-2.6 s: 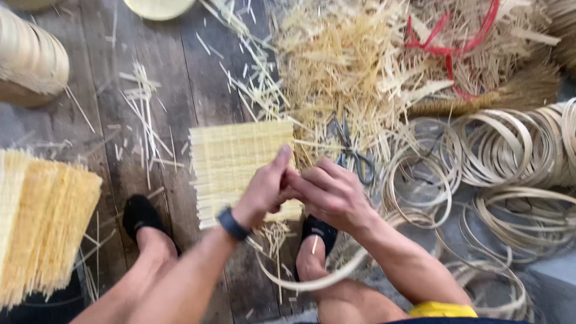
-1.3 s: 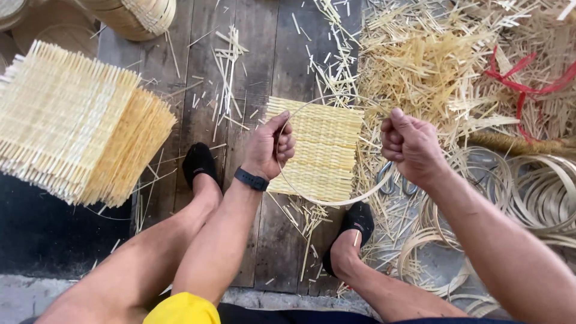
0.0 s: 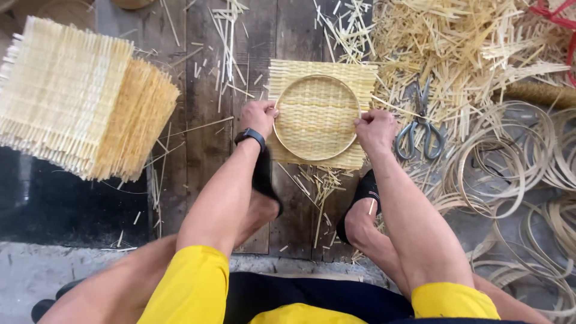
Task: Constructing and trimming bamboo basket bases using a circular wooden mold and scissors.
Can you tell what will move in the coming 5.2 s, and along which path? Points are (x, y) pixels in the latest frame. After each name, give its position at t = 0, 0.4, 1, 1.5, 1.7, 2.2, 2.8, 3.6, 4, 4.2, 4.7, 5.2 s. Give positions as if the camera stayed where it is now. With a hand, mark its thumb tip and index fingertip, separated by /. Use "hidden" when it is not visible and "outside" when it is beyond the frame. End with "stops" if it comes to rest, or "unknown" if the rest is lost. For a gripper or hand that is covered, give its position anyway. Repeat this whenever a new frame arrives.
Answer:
woven bamboo mat: (320, 115) (320, 115) (314, 110) (318, 103) (308, 114) (310, 101) (326, 125) (328, 118) (326, 118) (333, 111) (332, 117) (325, 123)
thin bamboo hoop: (317, 118) (317, 120) (314, 125) (317, 115) (309, 118) (310, 101) (322, 126) (325, 118) (325, 118) (333, 110) (332, 116) (325, 122)
round wooden mold: hidden hidden hidden hidden hidden hidden (321, 124) (326, 116) (327, 116) (333, 109) (333, 115) (326, 122)
large metal scissors: (420, 121) (420, 121) (420, 121) (420, 121) (420, 121) (420, 121) (414, 131) (425, 134) (411, 119) (383, 134) (383, 134) (371, 138)
left hand: (276, 110)/(275, 102) (277, 115)/(276, 110) (300, 85)/(296, 76) (309, 77)/(314, 78) (309, 72)/(312, 74) (319, 80)/(312, 68) (317, 151)/(315, 143) (341, 126)/(315, 83) (342, 128)/(320, 84) (403, 136)/(403, 96) (348, 128)/(312, 80) (329, 147)/(326, 99)
right hand: (357, 120)/(363, 117) (357, 121)/(364, 118) (315, 143)/(319, 120) (300, 137)/(300, 117) (323, 74)/(326, 70) (396, 57)/(388, 66) (402, 149)/(426, 137) (403, 145)/(399, 150) (393, 136)/(385, 132) (375, 146)/(386, 145) (368, 148)/(375, 154) (357, 154)/(363, 160)

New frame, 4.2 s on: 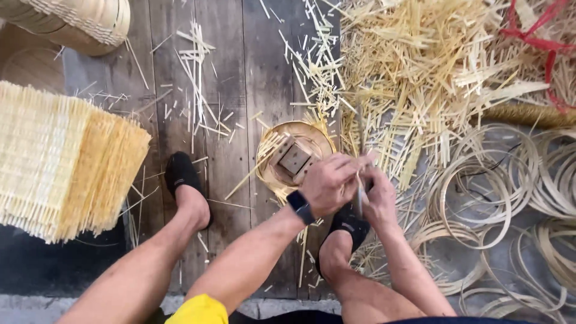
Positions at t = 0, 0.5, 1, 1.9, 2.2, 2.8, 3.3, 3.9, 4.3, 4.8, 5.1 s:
woven bamboo mat: (295, 160) (301, 162) (296, 166) (310, 169) (306, 174) (305, 171) (306, 167) (305, 167) (304, 169) (308, 168) (306, 164)
thin bamboo hoop: (295, 159) (301, 161) (296, 165) (310, 168) (306, 172) (305, 170) stops
round wooden mold: (295, 158) (302, 160) (298, 165) (311, 168) (308, 172) (307, 170) stops
large metal scissors: (362, 171) (359, 173) (350, 174) (359, 162) (357, 165) (360, 160) (362, 160) (355, 161) (357, 159) (353, 158) (364, 159)
left hand: (369, 184)/(365, 143) (324, 166)/(282, 123) (308, 185)/(299, 139) (317, 186)/(306, 138) (315, 193)/(313, 147) (315, 193)/(310, 143) (301, 192)/(323, 151) (326, 186)/(315, 146) (313, 197)/(325, 160) (317, 189)/(307, 144) (309, 189)/(315, 146)
right hand: (355, 183)/(367, 181) (344, 188)/(355, 191) (338, 191)/(346, 196) (368, 171)/(385, 164) (363, 174)/(380, 167) (378, 172)/(385, 172) (379, 173)/(388, 168) (357, 173)/(382, 159) (359, 172)/(381, 161) (360, 165)/(382, 155) (377, 172)/(388, 164)

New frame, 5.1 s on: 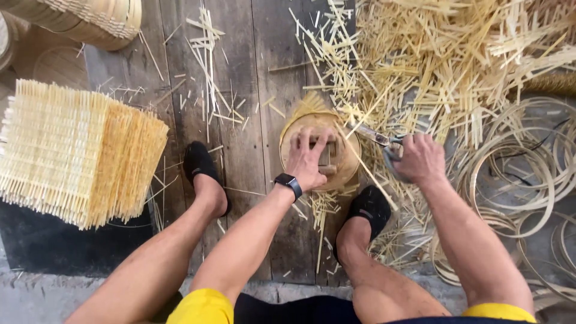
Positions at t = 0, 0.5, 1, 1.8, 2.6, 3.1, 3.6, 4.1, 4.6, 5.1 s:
woven bamboo mat: (320, 148) (326, 149) (324, 156) (319, 158) (322, 166) (329, 166) (330, 152) (335, 148) (309, 171) outside
thin bamboo hoop: (320, 151) (326, 150) (324, 156) (319, 158) (322, 166) (329, 166) (330, 152) (335, 148) (309, 171) outside
round wooden mold: (320, 152) (326, 151) (325, 156) (320, 160) (322, 168) (329, 166) (330, 151) (343, 169) (366, 172) (354, 174)
large metal scissors: (383, 141) (373, 135) (380, 142) (415, 130) (415, 144) stops
left hand: (324, 174)/(329, 130) (333, 175)/(331, 127) (314, 178)/(347, 148) (336, 155)/(341, 132) (318, 110)/(316, 111) (299, 154)/(295, 150) (304, 171)/(308, 171) (316, 162)/(317, 147) (280, 178)/(279, 175) (305, 143)/(310, 146)
right hand: (397, 154)/(410, 146) (382, 148)/(405, 138) (381, 153)/(403, 140) (410, 155)/(427, 151) (356, 179)/(362, 182) (362, 168)/(365, 171) (353, 172)/(351, 177) (345, 172)/(354, 153) (396, 179)/(379, 160) (385, 184)/(367, 167)

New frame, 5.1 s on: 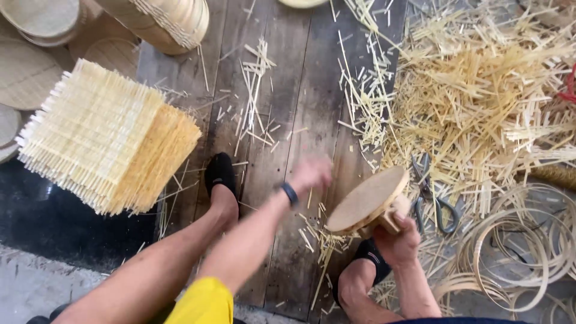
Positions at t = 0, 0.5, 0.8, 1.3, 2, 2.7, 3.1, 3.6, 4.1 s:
round wooden mold: (372, 202) (332, 181) (328, 170) (324, 166) hidden hidden hidden hidden hidden
woven bamboo mat: (90, 133) (90, 133) (85, 117) (181, 70) (334, 164) stops
thin bamboo hoop: hidden hidden hidden hidden hidden (542, 239) (416, 240) (380, 258) (376, 179)
left hand: (324, 164)/(329, 168) (234, 137)/(231, 120) (145, 149)/(112, 129) (240, 166)/(238, 150) (292, 161)/(290, 158) (279, 140)/(262, 124) (421, 213)/(425, 200) (367, 154)/(362, 196) (308, 138)/(324, 147)
right hand: (400, 217)/(383, 198) (357, 201)/(351, 194) (350, 195)/(344, 195) (372, 185)/(367, 186) (368, 184)/(375, 181) (515, 247)/(526, 246) (445, 206)/(463, 193) (371, 195)/(373, 191) (463, 164)/(434, 170)

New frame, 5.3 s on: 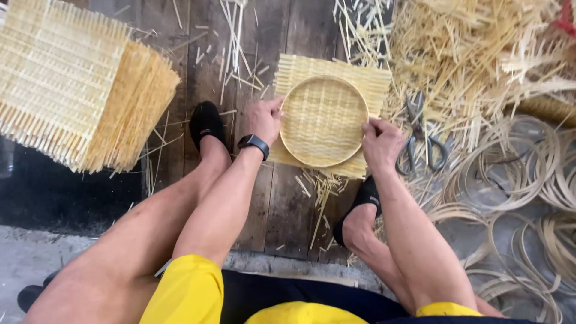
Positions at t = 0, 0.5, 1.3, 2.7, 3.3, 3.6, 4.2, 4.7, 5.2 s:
round wooden mold: hidden hidden hidden hidden (346, 111) (312, 131) (330, 130) (331, 140) (327, 142)
large metal scissors: (419, 131) (419, 131) (419, 131) (419, 131) (419, 131) (408, 138) (411, 150) (383, 143) (382, 138)
woven bamboo mat: (328, 115) (328, 115) (328, 115) (322, 129) (358, 133) (326, 134) (345, 126) (344, 139) (336, 140)
thin bamboo hoop: (324, 121) (322, 124) (320, 126) (320, 133) (345, 125) (314, 132) (331, 129) (331, 139) (325, 140)
left hand: (282, 115)/(285, 100) (278, 112)/(279, 108) (278, 114)/(276, 108) (322, 81)/(313, 89) (336, 143)/(358, 132) (289, 160)/(294, 143) (343, 148)/(334, 96) (340, 157)/(337, 108) (322, 167)/(346, 122)
right hand: (366, 124)/(370, 120) (364, 127)/(372, 123) (361, 131)/(368, 126) (342, 89)/(340, 100) (446, 177)/(445, 179) (393, 167)/(418, 154) (392, 162)/(397, 166) (386, 155)/(401, 156) (394, 150)/(402, 145)

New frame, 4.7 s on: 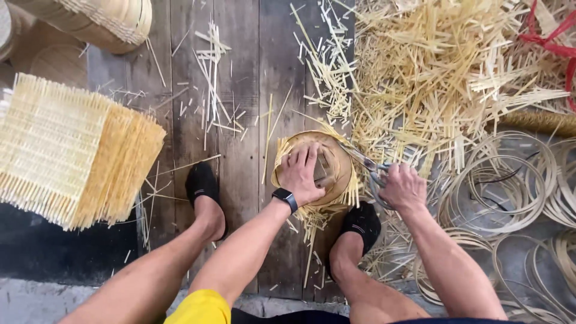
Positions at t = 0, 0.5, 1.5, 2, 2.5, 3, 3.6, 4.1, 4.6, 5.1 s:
large metal scissors: (370, 166) (369, 160) (365, 156) (360, 158) (363, 162) (373, 157) (362, 157) (373, 165) (376, 168) (368, 163)
woven bamboo mat: (315, 170) (309, 171) (312, 169) (312, 168) (311, 169) (311, 159) (316, 162) (314, 164) stops
left hand: (325, 183)/(313, 139) (309, 195)/(325, 150) (300, 186)/(326, 147) (326, 183)/(298, 139) (312, 190)/(315, 142) (320, 195)/(319, 138) (319, 190)/(323, 141) (326, 182)/(315, 138) (333, 178)/(320, 141) (344, 182)/(319, 142)
right hand: (377, 176)/(395, 176) (385, 171)/(394, 165) (366, 167)/(390, 156) (364, 169)/(383, 155) (375, 172)/(387, 165) (380, 171)/(395, 174) (364, 172)/(387, 164) (377, 180)/(396, 175) (375, 183)/(397, 174) (372, 172)/(394, 164)

